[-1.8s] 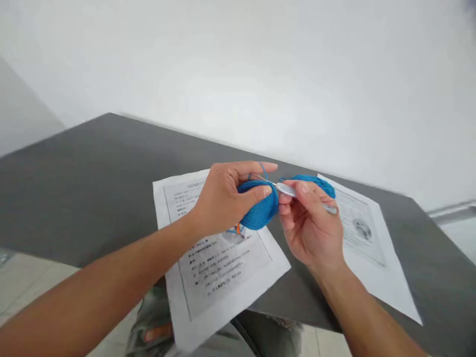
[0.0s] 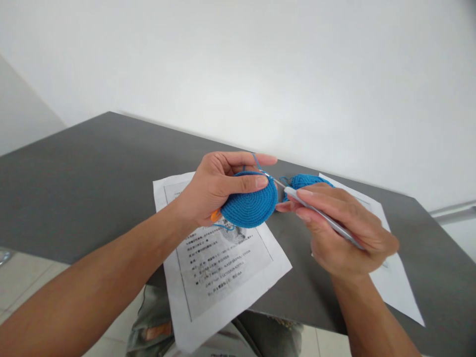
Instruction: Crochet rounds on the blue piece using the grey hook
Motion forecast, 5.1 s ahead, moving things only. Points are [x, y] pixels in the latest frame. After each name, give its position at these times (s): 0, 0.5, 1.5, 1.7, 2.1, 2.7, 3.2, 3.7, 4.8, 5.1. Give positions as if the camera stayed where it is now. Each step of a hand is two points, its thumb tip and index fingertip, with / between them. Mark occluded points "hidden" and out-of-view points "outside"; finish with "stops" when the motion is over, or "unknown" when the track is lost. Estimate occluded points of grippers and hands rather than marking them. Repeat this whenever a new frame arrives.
blue crocheted round piece: [250, 202] [243, 203] [236, 206] [236, 208] [247, 205] [263, 210] [262, 214] [261, 215] [259, 211] [259, 207]
grey crochet hook: [312, 208] [316, 215] [320, 219] [324, 218] [308, 198] [306, 194] [309, 200] [314, 204] [319, 211] [314, 213]
left hand: [274, 182]/[275, 162] [269, 185]/[272, 171] [262, 195]/[266, 188] [263, 195]/[267, 190] [273, 192]/[273, 184] [283, 194]/[283, 191] [282, 196]/[277, 166] [276, 195]/[278, 169] [270, 188]/[272, 166] [264, 183]/[271, 163]
right hand: [291, 209]/[302, 194] [297, 217]/[304, 203] [297, 222]/[304, 211] [302, 221]/[306, 207] [307, 199]/[301, 191] [306, 193]/[303, 182] [310, 202]/[305, 189] [310, 205]/[308, 194] [298, 211]/[301, 195] [293, 214]/[300, 197]

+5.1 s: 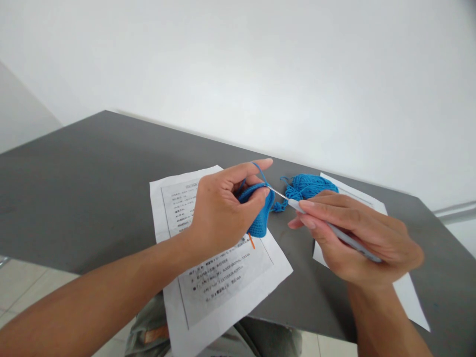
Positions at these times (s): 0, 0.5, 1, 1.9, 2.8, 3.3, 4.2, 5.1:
blue crocheted round piece: [260, 213] [256, 207] [260, 214] [255, 212] [247, 203] [246, 206] [254, 208] [244, 209]
grey crochet hook: [320, 221] [307, 220] [302, 219] [291, 217] [285, 210] [327, 219] [289, 215] [317, 219]
left hand: [265, 187]/[273, 166] [258, 180]/[265, 159] [273, 190]/[278, 171] [288, 190]/[278, 157] [266, 184]/[269, 159] [264, 191]/[274, 172] [286, 185]/[273, 155] [275, 192]/[276, 170]
right hand: [297, 221]/[305, 205] [286, 212]/[289, 200] [280, 209]/[287, 195] [276, 219]/[275, 206] [287, 231]/[271, 219] [310, 214]/[312, 203] [273, 211]/[278, 196] [299, 218]/[306, 207]

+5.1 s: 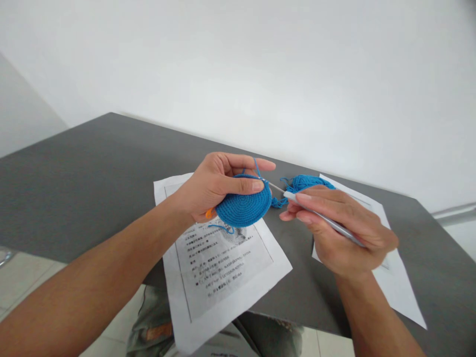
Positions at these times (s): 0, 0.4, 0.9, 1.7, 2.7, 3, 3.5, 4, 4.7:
blue crocheted round piece: [245, 203] [241, 204] [236, 205] [245, 205] [261, 215] [260, 215] [259, 213] [258, 209] [257, 206]
grey crochet hook: [311, 210] [314, 213] [315, 220] [307, 202] [305, 200] [312, 204] [321, 207] [318, 209] [314, 213]
left hand: [273, 187]/[274, 168] [266, 189]/[273, 174] [262, 194]/[269, 181] [270, 192]/[271, 181] [282, 196]/[278, 167] [278, 196]/[277, 168] [275, 193]/[273, 165] [272, 189]/[271, 162] [261, 184]/[269, 160]
right hand: [295, 211]/[300, 198] [295, 215]/[303, 201] [295, 223]/[301, 209] [308, 197]/[299, 194] [305, 200]/[301, 190] [309, 204]/[306, 193] [312, 210]/[311, 197] [301, 210]/[306, 195] [293, 208]/[298, 195]

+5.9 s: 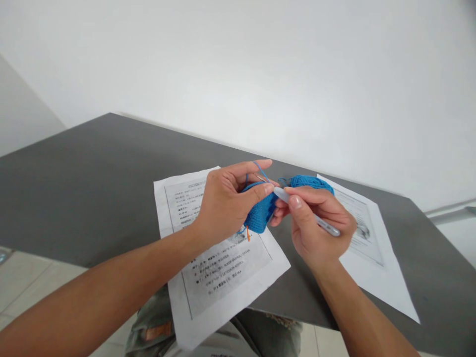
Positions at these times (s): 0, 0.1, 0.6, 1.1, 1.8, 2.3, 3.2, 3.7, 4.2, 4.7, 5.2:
blue crocheted round piece: [260, 210] [259, 210] [255, 203] [253, 203] [252, 203] [245, 196] [256, 206] [258, 203] [251, 202] [245, 201] [240, 201]
grey crochet hook: [299, 207] [298, 207] [288, 209] [293, 212] [285, 200] [283, 202] [299, 205] [296, 203] [290, 211] [303, 210] [310, 213]
left hand: [282, 189]/[275, 164] [280, 189]/[273, 163] [280, 184]/[268, 162] [285, 181]/[277, 157] [281, 188]/[273, 161] [260, 182]/[263, 177] [271, 187]/[273, 166] [272, 183]/[274, 176] [279, 180]/[275, 160] [268, 185]/[271, 171] [264, 188]/[266, 177]
right hand: [290, 199]/[291, 191] [285, 200]/[289, 192] [274, 207]/[275, 191] [273, 215]/[284, 197] [280, 214]/[282, 200] [288, 225]/[281, 207] [284, 194]/[285, 187] [289, 192]/[285, 190] [271, 213]/[285, 195] [284, 213]/[292, 198] [292, 216]/[298, 202]

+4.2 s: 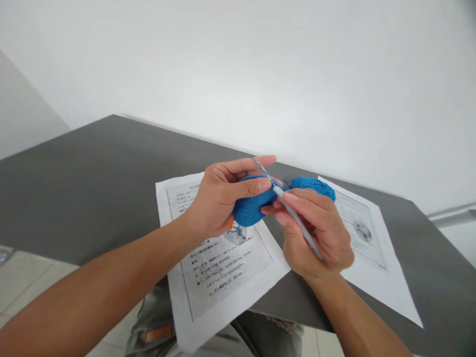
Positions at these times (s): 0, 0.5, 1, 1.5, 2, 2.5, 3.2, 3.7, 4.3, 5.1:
blue crocheted round piece: [253, 203] [246, 202] [241, 202] [238, 204] [237, 207] [236, 211] [260, 209] [260, 210] [262, 209] [262, 214]
grey crochet hook: [292, 212] [304, 211] [311, 214] [306, 217] [305, 221] [317, 222] [297, 195] stops
left hand: [280, 181]/[276, 162] [269, 186]/[272, 172] [265, 189]/[267, 179] [261, 195]/[266, 189] [259, 201]/[265, 196] [258, 205]/[264, 202] [285, 198]/[275, 197] [286, 197]/[278, 201] [279, 197]/[274, 170] [280, 196]/[275, 170]
right hand: [272, 214]/[287, 196] [285, 214]/[293, 199] [293, 217]/[299, 203] [296, 222]/[296, 210] [298, 224]/[288, 216] [301, 229]/[302, 213] [297, 189]/[293, 184] [303, 189]/[294, 186] [302, 191]/[295, 187] [303, 194]/[294, 188]

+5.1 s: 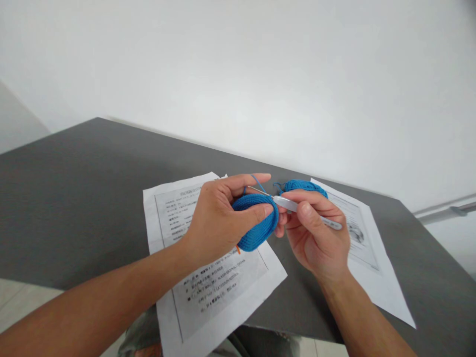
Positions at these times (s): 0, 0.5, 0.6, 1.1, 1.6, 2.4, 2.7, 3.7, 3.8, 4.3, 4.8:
blue crocheted round piece: [257, 224] [259, 230] [257, 228] [255, 225] [254, 223] [252, 213] [252, 210] [249, 219] [249, 218] [246, 208] [239, 212]
grey crochet hook: [295, 207] [298, 210] [300, 211] [314, 219] [314, 221] [302, 232] [309, 222] [286, 225] [288, 222] [279, 211] [308, 228]
left hand: [276, 205]/[270, 177] [276, 208]/[269, 176] [275, 206]/[268, 175] [270, 203]/[266, 173] [264, 199]/[268, 173] [252, 195]/[266, 179] [259, 195]/[272, 181] [275, 192]/[272, 169] [275, 192]/[270, 168] [263, 188]/[260, 169] [255, 202]/[266, 185]
right hand: [300, 205]/[290, 198] [299, 210]/[293, 198] [300, 212]/[294, 200] [305, 216]/[304, 206] [296, 217]/[300, 207] [284, 223]/[279, 214] [289, 214]/[291, 207] [270, 225]/[273, 215] [272, 223]/[276, 214] [279, 234]/[276, 219] [288, 228]/[291, 218]

